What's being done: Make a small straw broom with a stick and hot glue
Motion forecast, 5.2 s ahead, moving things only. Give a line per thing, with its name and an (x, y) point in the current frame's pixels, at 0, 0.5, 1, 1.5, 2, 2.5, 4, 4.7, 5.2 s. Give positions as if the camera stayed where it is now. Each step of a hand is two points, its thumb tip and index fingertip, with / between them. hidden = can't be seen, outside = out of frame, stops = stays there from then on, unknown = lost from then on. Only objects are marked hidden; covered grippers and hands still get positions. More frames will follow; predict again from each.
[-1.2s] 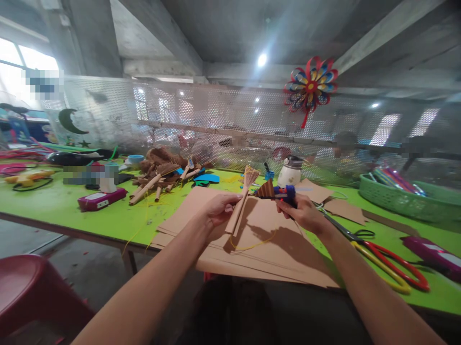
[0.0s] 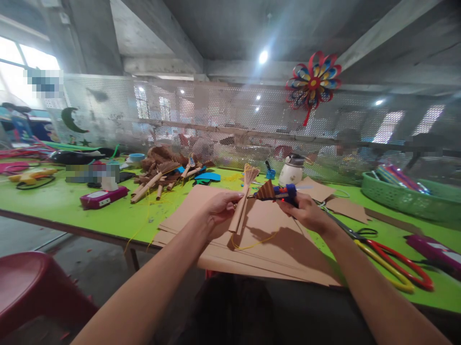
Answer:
blue hot glue gun: (281, 193) (281, 195) (279, 195) (276, 200) (277, 196) (277, 199) (277, 199) (276, 200) (276, 205)
right hand: (279, 203)/(285, 210) (279, 206)/(287, 216) (278, 205)/(284, 213) (276, 212)/(282, 220) (276, 207)/(282, 215) (276, 211)/(281, 218) (276, 211)/(279, 216) (276, 212)/(277, 215) (277, 217)/(277, 221)

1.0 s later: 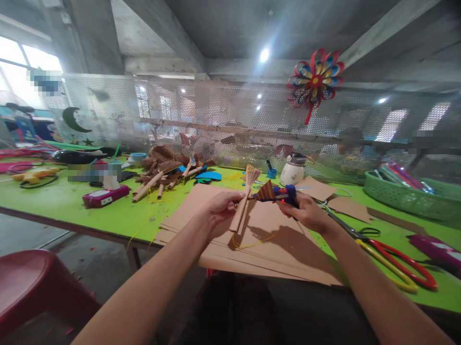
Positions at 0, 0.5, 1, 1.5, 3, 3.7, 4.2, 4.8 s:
blue hot glue gun: (280, 194) (277, 199) (278, 195) (278, 198) (278, 198) (277, 199) (277, 204) (277, 205)
right hand: (279, 204)/(285, 212) (277, 211)/(283, 219) (277, 206)/(283, 214) (278, 210)/(282, 217) (277, 210)/(280, 215) (277, 211)/(278, 214) (278, 216)/(278, 220) (277, 218)/(282, 226)

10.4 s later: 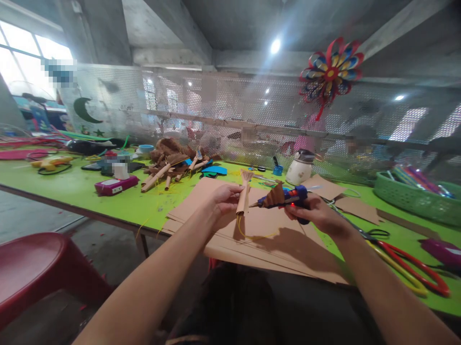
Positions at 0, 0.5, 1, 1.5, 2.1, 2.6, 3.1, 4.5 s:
small brown paper broom: (243, 193) (243, 192) (244, 192) (244, 192) (243, 191) (245, 194) (243, 191) (244, 183)
blue hot glue gun: (290, 196) (286, 201) (285, 201) (284, 200) (285, 199) (283, 194) (284, 200) (278, 196)
right hand: (288, 211)/(293, 218) (287, 215)/(290, 223) (286, 213)/(287, 222) (284, 214)/(286, 223) (284, 211)/(285, 221) (282, 206)/(284, 214) (282, 212)/(284, 221) (288, 205)/(281, 197)

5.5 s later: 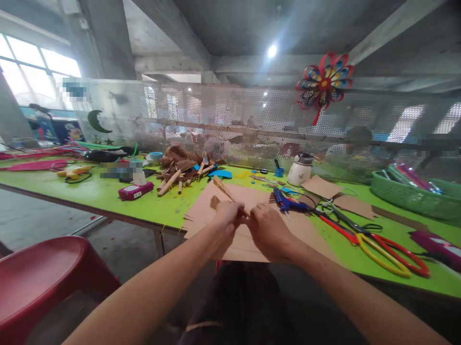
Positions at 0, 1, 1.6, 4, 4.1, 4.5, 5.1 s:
small brown paper broom: (231, 197) (230, 212) stops
left hand: (245, 206)/(242, 206) (234, 213)/(234, 221) (236, 212)/(234, 219) unknown
right hand: (247, 216)/(252, 221) (248, 220)/(251, 227) (251, 216)/(250, 221) (258, 220)/(260, 225) stops

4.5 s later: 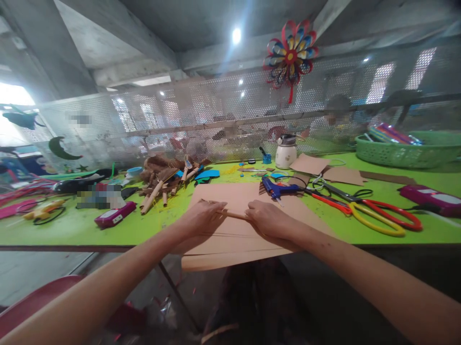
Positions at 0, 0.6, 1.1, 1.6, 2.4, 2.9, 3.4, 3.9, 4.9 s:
left hand: (221, 215)/(228, 207) (221, 214)/(224, 215) (229, 220)/(234, 223) stops
right hand: (249, 218)/(252, 222) (247, 218)/(250, 222) (247, 218)/(248, 223) (246, 218)/(246, 222) (246, 221)/(246, 224) (246, 220)/(247, 224) (255, 226)/(252, 228) (255, 225)/(252, 228) (259, 225)/(258, 227)

